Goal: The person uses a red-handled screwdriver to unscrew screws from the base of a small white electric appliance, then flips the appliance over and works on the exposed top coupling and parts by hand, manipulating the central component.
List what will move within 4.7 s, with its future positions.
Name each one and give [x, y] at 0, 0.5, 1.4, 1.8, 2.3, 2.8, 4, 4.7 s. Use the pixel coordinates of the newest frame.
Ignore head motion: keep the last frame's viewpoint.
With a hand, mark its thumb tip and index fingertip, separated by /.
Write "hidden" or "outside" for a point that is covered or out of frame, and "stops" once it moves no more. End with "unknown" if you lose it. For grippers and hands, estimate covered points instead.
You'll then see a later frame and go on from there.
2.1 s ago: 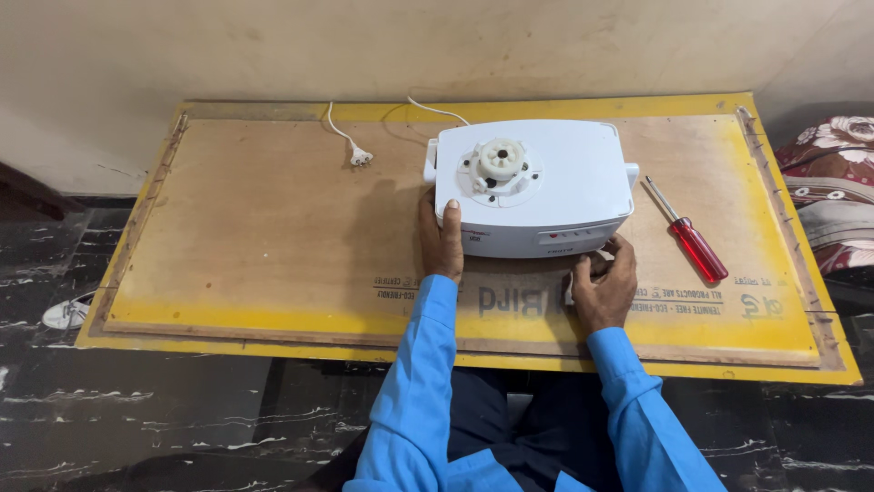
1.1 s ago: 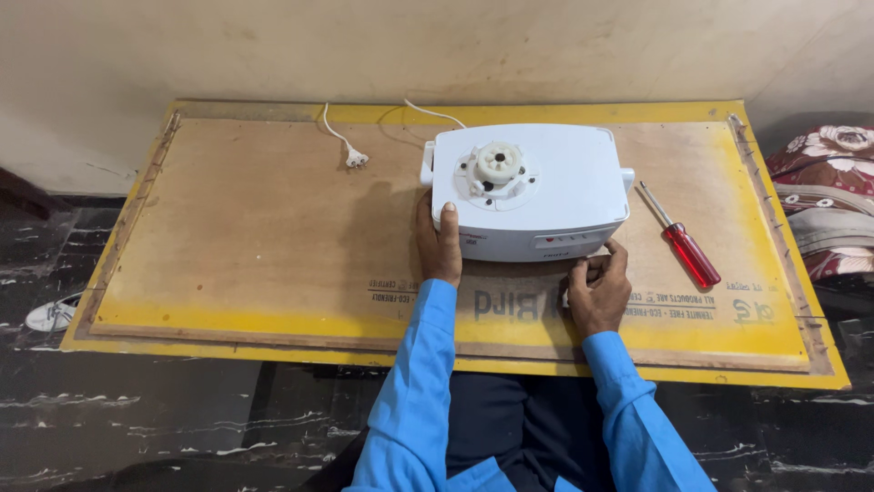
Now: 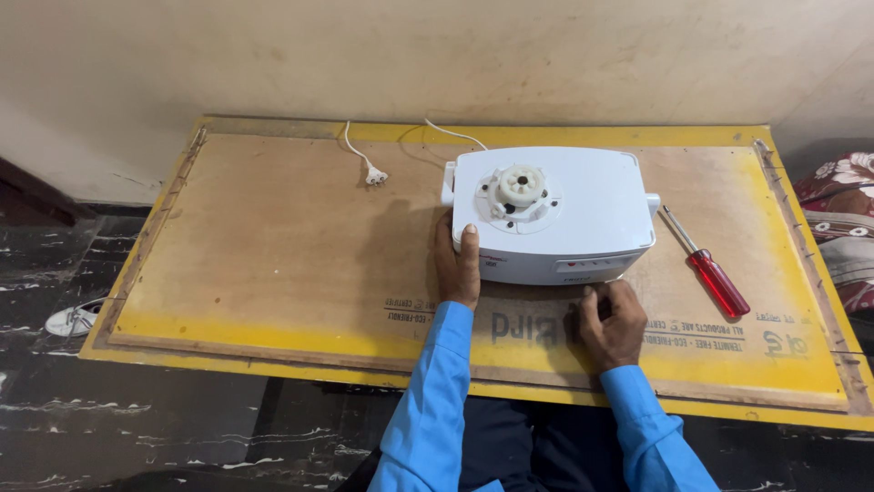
left hand: [471, 226]/[460, 207] [472, 229]/[464, 210] [473, 235]/[462, 215] [472, 242]/[460, 219] [476, 245]/[463, 221] [478, 246]/[466, 224] stops
right hand: [591, 288]/[598, 297] [583, 289]/[589, 297] [608, 258]/[616, 262] [548, 215]/[578, 151] [523, 224]/[536, 177] [523, 223]/[534, 179] [523, 223]/[541, 180] [534, 218]/[546, 180]

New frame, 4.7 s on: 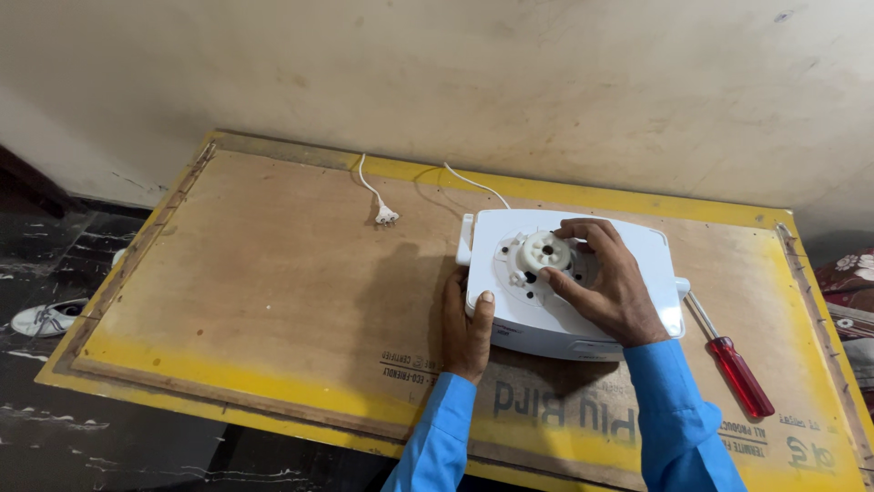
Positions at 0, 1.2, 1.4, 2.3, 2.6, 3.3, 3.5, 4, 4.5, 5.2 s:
right hand: [544, 275]/[560, 237] [554, 283]/[569, 237] [559, 287]/[560, 236] [563, 279]/[562, 232] [552, 278]/[567, 237] [568, 321]/[565, 303] [569, 337]/[550, 301] [548, 343]/[528, 301] [552, 314]/[532, 295] [551, 310]/[550, 303]

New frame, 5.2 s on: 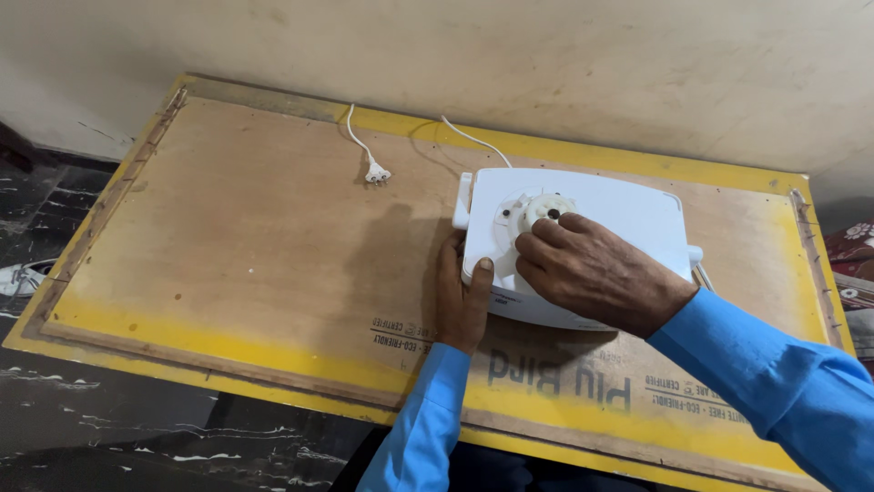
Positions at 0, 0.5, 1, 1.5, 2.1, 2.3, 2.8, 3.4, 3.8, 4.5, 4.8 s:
right hand: [548, 276]/[549, 268] [543, 265]/[552, 254] [559, 283]/[547, 269] [551, 273]/[547, 257] [551, 273]/[549, 261] [556, 291]/[551, 266] [557, 294]/[540, 267] [548, 280]/[541, 248] stops

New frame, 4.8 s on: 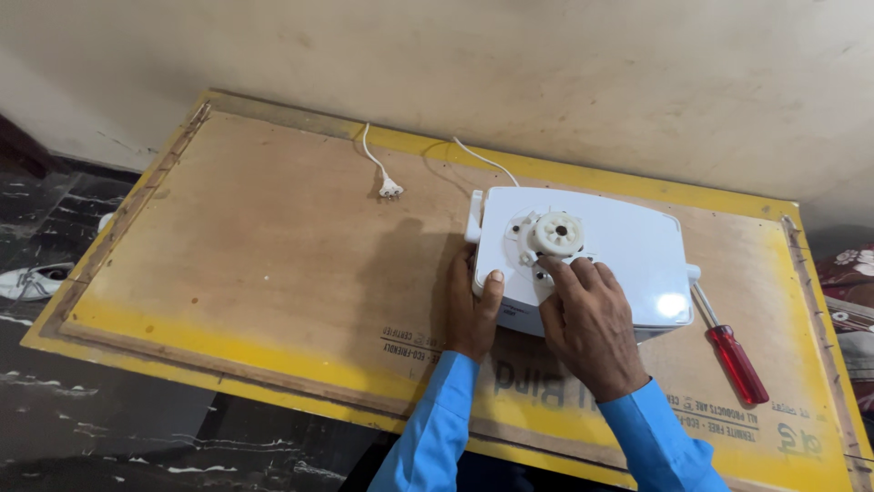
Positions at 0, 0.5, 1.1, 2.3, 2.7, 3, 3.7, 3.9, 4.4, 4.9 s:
left hand: [499, 274]/[481, 244] [501, 274]/[485, 245] [495, 275]/[479, 247] outside [693, 486]/[715, 482] [541, 281]/[557, 288] [507, 189]/[519, 189] [504, 187]/[517, 189] [488, 183]/[517, 188] [516, 190]/[517, 186]
right hand: [554, 298]/[547, 262] [592, 270]/[597, 235] [587, 270]/[585, 244] [589, 271]/[595, 262] [589, 271]/[591, 262] [586, 283]/[588, 271] [555, 312]/[527, 277] [555, 314]/[526, 279] [560, 309]/[540, 285] [563, 303]/[550, 289]

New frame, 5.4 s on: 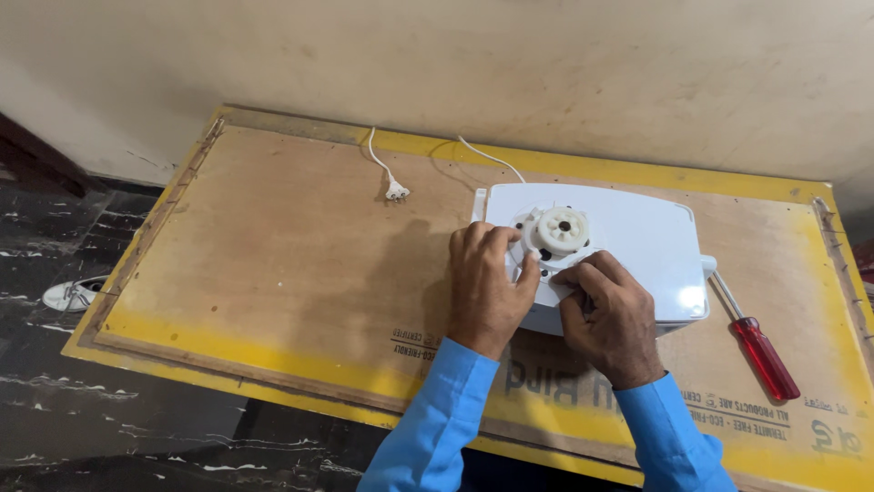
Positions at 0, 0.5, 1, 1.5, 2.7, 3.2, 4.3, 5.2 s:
left hand: [529, 256]/[516, 238] [532, 265]/[520, 258] [532, 262]/[523, 257] [531, 261]/[522, 241] [520, 223]/[528, 203] [514, 223]/[517, 196] stops
right hand: [572, 296]/[562, 282] [573, 296]/[561, 285] [572, 296]/[563, 284] [581, 287]/[579, 257] [559, 261]/[576, 210] [556, 259]/[578, 210] [607, 245]/[592, 234] [592, 254]/[574, 218]

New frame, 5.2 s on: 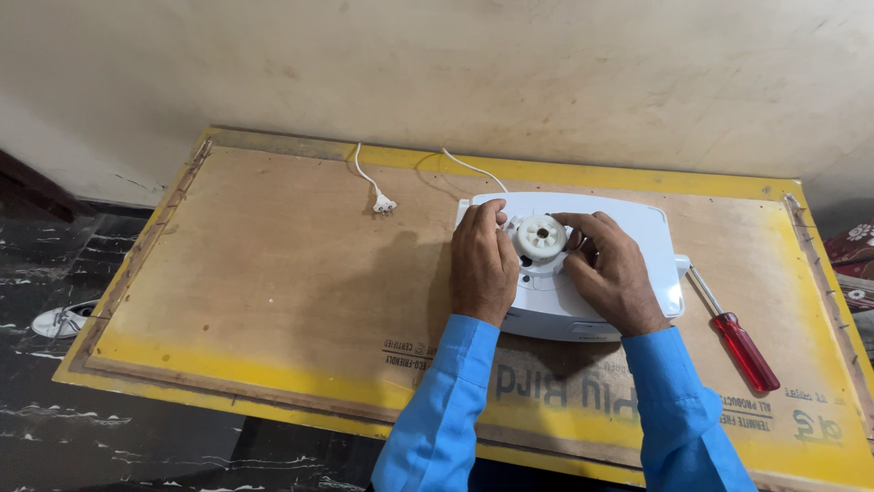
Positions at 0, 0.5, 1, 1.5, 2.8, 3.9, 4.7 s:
left hand: [499, 228]/[502, 206] [508, 230]/[513, 214] [530, 225]/[515, 234] [526, 225]/[513, 237] [518, 231]/[505, 243] [516, 232]/[503, 245] [524, 237]/[507, 230]
right hand: [578, 258]/[559, 224] [573, 245]/[562, 227] [569, 228]/[575, 227] [560, 241]/[568, 233] [584, 271]/[573, 267] [561, 256]/[566, 256] [579, 264]/[560, 226]

